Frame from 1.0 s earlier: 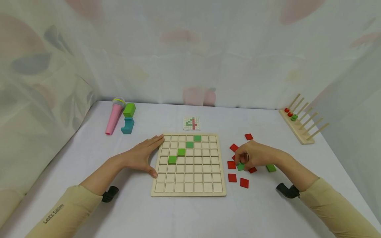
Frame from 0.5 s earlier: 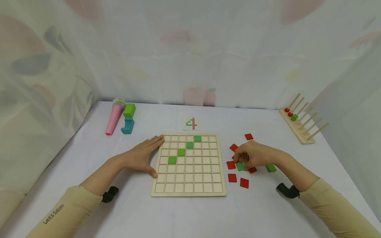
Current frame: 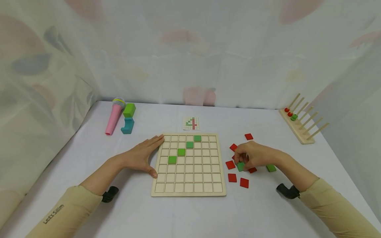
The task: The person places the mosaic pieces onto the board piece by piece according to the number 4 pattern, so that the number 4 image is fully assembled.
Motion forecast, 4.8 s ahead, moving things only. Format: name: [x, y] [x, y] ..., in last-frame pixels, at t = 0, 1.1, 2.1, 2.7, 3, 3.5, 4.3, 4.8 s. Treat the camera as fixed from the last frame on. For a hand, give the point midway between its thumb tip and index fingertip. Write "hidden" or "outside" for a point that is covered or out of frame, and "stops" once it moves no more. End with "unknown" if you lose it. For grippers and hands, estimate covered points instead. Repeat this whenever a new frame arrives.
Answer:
green square mosaic tile: [241, 166] [207, 150] [177, 153] [171, 167] stops
right hand: [237, 168] [202, 150] [172, 151] [166, 166] [167, 167] [167, 168] [169, 158] [186, 140]

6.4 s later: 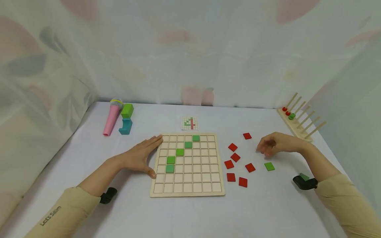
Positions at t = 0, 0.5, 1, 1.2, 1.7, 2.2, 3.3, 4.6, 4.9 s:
lime green square mosaic tile: [269, 167] [269, 167] [269, 167] [269, 167] [269, 168] [266, 165] [216, 147] [179, 165] [178, 166]
right hand: [258, 155] [265, 165] [265, 167] [266, 167] [266, 167] [265, 165] [211, 147] [173, 163] [173, 165]

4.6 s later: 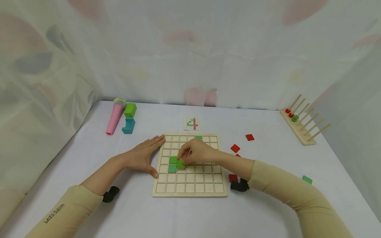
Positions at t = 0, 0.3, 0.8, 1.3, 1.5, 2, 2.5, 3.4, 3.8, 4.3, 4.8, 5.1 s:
right hand: [176, 162] [175, 165] [177, 167] [177, 167] [177, 167] [188, 153] [216, 138] [278, 155] [299, 174] [305, 179] stops

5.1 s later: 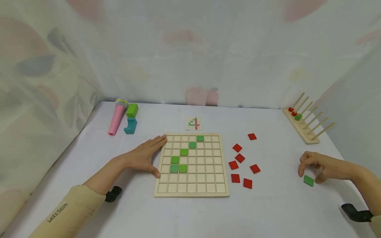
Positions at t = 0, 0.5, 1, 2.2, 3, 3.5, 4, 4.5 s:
green square mosaic tile: [309, 180] [307, 181] [302, 174] [264, 160] [219, 154] [203, 158] [194, 162] [192, 166]
right hand: [308, 180] [306, 182] [300, 175] [261, 160] [214, 153] [198, 156] [188, 160] [187, 164]

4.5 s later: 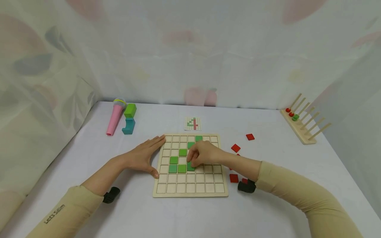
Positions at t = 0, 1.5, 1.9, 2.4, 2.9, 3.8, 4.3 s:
right hand: [186, 165] [198, 143] [217, 128] [233, 126] [243, 131] [247, 136] [247, 138]

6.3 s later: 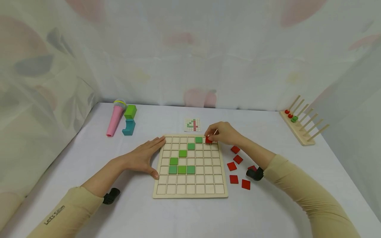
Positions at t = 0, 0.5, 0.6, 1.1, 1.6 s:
red square mosaic tile: [209, 139] [201, 144] [200, 145] stops
right hand: [203, 138] [196, 142] stops

